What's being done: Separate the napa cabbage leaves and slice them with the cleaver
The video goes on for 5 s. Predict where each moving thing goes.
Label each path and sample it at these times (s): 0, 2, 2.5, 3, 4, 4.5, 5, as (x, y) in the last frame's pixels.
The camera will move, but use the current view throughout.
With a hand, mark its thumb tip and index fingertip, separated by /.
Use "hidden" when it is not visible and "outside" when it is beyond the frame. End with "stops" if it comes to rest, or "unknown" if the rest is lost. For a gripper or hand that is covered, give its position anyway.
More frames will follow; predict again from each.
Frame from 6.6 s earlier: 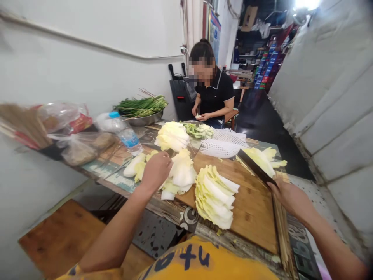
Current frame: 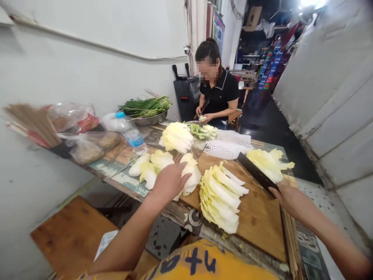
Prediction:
black cleaver: (256, 172) (250, 171) (246, 170) (306, 168) (318, 215) (313, 211) (308, 208)
pale napa cabbage leaf: (190, 172) (252, 181) (248, 183) (247, 178) hidden hidden hidden
pale napa cabbage leaf: hidden (197, 169) (197, 169) (197, 169) (197, 169) (189, 175) (179, 141)
left hand: (193, 173)/(191, 165) (239, 183)/(241, 188) (238, 183)/(238, 188) (238, 171)/(237, 175) (205, 157)/(208, 154) (184, 184)/(187, 171) (165, 143)/(171, 134)
right hand: (270, 190)/(277, 196) (267, 184)/(269, 188) (263, 185)/(267, 185) (308, 188)/(306, 203) (318, 245)/(323, 276) unknown

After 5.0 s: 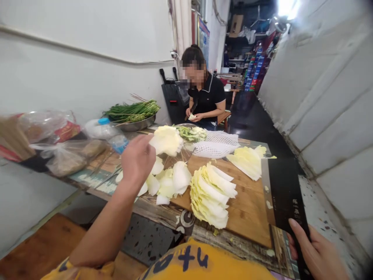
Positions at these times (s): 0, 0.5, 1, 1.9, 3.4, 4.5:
black cleaver: (284, 194) (296, 199) (285, 188) (246, 169) (245, 166) (243, 166)
pale napa cabbage leaf: (164, 143) (237, 173) (238, 175) (238, 178) hidden hidden
left hand: (150, 146)/(155, 136) (240, 175)/(239, 164) unknown
right hand: (287, 222)/(294, 248) (301, 224)/(306, 245) (297, 214)/(298, 230) (260, 182)/(262, 187) (255, 177)/(260, 183) (254, 178)/(259, 184)

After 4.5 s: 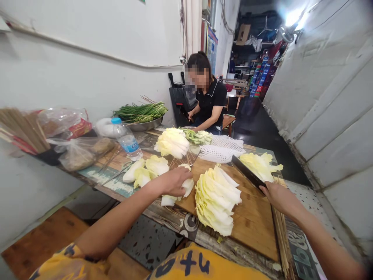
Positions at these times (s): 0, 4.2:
black cleaver: (249, 173) (264, 167)
left hand: (183, 187)/(190, 180) (236, 170)/(238, 171)
right hand: (260, 186)/(266, 193) (274, 182)/(275, 189)

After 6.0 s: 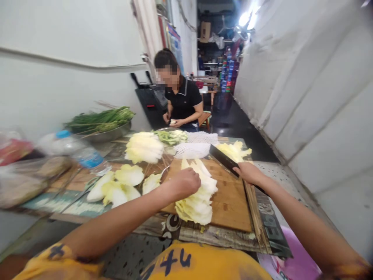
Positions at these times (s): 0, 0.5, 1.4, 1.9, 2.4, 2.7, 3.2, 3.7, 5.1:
yellow-edged napa cabbage leaf: (124, 194) (116, 195) (166, 150) (221, 168) (221, 170) (221, 171) (221, 174) (195, 176) hidden
pale napa cabbage leaf: (152, 184) (152, 184) (152, 184) (152, 184) (152, 184) (152, 184) (152, 184) (152, 184) (213, 161)
left hand: (197, 182)/(195, 184) (125, 209)/(135, 198) (183, 162)/(185, 158) (220, 179)/(220, 179) (217, 177)/(214, 180) (216, 178)/(215, 181) (216, 174)/(214, 177) (190, 186)/(196, 186) (224, 169)/(231, 172)
right hand: (235, 169)/(239, 173) (236, 169)/(242, 174) (237, 168)/(241, 174) (238, 172)/(241, 176) (233, 172)/(236, 175) (232, 173)/(236, 175) (231, 177)/(233, 174) (235, 171)/(241, 177) (240, 170)/(241, 176)

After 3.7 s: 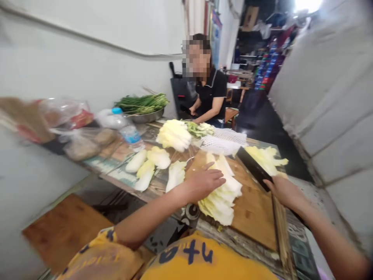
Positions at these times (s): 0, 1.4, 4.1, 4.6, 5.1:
pale napa cabbage leaf: (175, 175) (239, 162) hidden hidden hidden
small yellow napa cabbage leaf: (145, 175) (145, 175) (144, 173) (168, 157) (246, 157)
left hand: (214, 183)/(220, 184) (251, 173)/(259, 180) (146, 184)/(142, 182) (160, 159)/(159, 160) (262, 177)/(252, 171)

